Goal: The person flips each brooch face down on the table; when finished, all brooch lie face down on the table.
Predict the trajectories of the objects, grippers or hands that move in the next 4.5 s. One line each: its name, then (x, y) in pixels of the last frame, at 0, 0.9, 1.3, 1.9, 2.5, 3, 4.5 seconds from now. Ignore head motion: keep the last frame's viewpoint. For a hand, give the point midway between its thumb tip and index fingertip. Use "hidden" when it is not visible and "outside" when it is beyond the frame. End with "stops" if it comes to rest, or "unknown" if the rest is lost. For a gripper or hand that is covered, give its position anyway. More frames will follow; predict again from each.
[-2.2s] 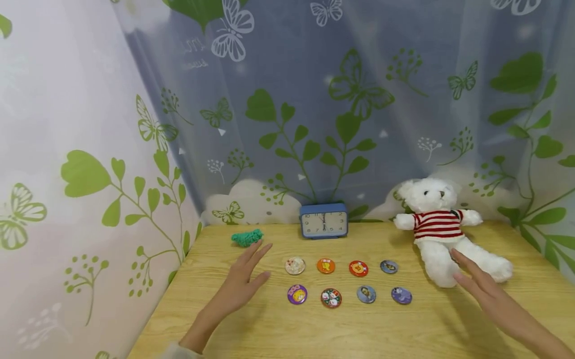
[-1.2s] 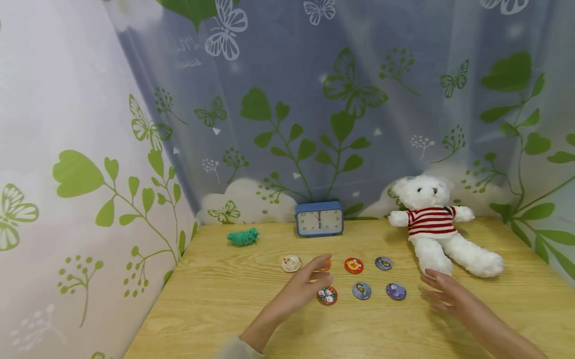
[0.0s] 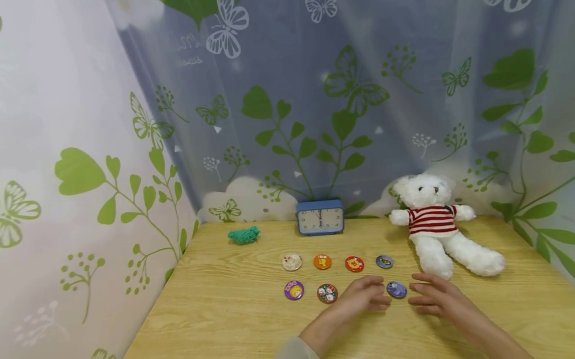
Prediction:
right hand: (409, 277) (402, 278) (400, 279) (398, 279) (397, 279) (396, 276) (401, 278)

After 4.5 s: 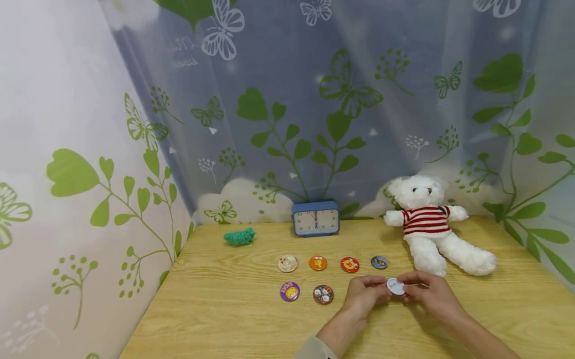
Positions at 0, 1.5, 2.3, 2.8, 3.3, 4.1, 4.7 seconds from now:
left hand: (385, 279) (381, 278) (382, 280) (380, 277) (376, 265) (370, 257) (372, 257)
right hand: (395, 278) (398, 277) (400, 277) (402, 268) (398, 266) (388, 256) (382, 254)

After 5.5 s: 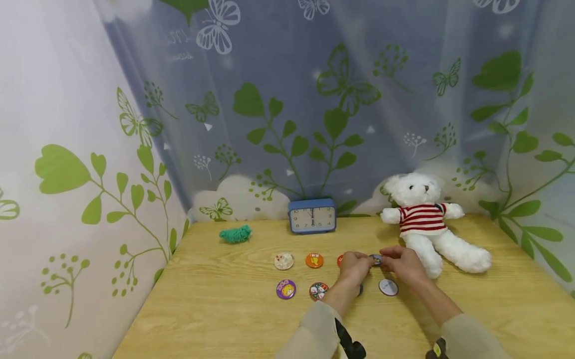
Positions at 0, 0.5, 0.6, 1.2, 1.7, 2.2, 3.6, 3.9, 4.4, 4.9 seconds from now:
left hand: (369, 257) (369, 257) (368, 256) (367, 250) (365, 251) (363, 247) (364, 250) (366, 251) (367, 252) (367, 255)

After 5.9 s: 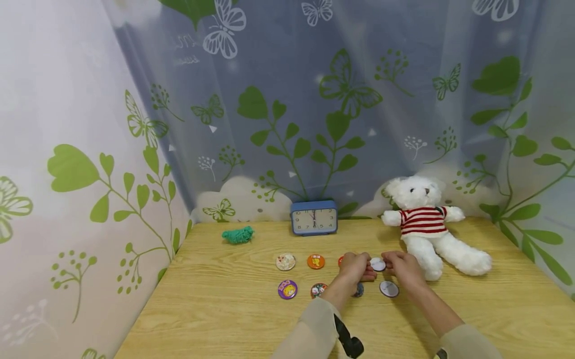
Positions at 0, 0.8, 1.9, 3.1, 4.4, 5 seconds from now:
left hand: (367, 255) (366, 253) (334, 247) (340, 255) stops
right hand: (381, 250) (379, 245) (357, 248) (354, 251) stops

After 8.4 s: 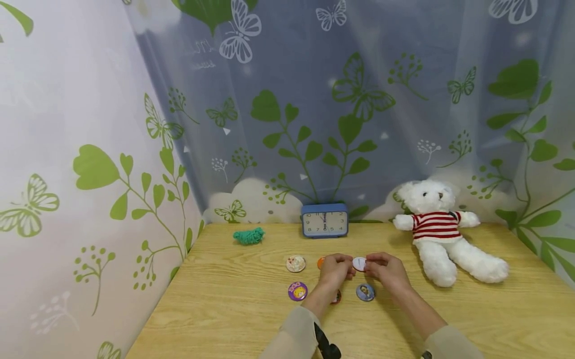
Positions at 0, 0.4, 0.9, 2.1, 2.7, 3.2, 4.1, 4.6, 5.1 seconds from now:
left hand: (350, 257) (351, 258) (349, 262) (356, 284) (357, 285) (357, 286) (360, 282) (359, 278) (358, 275)
right hand: (363, 256) (365, 258) (366, 264) (370, 279) stops

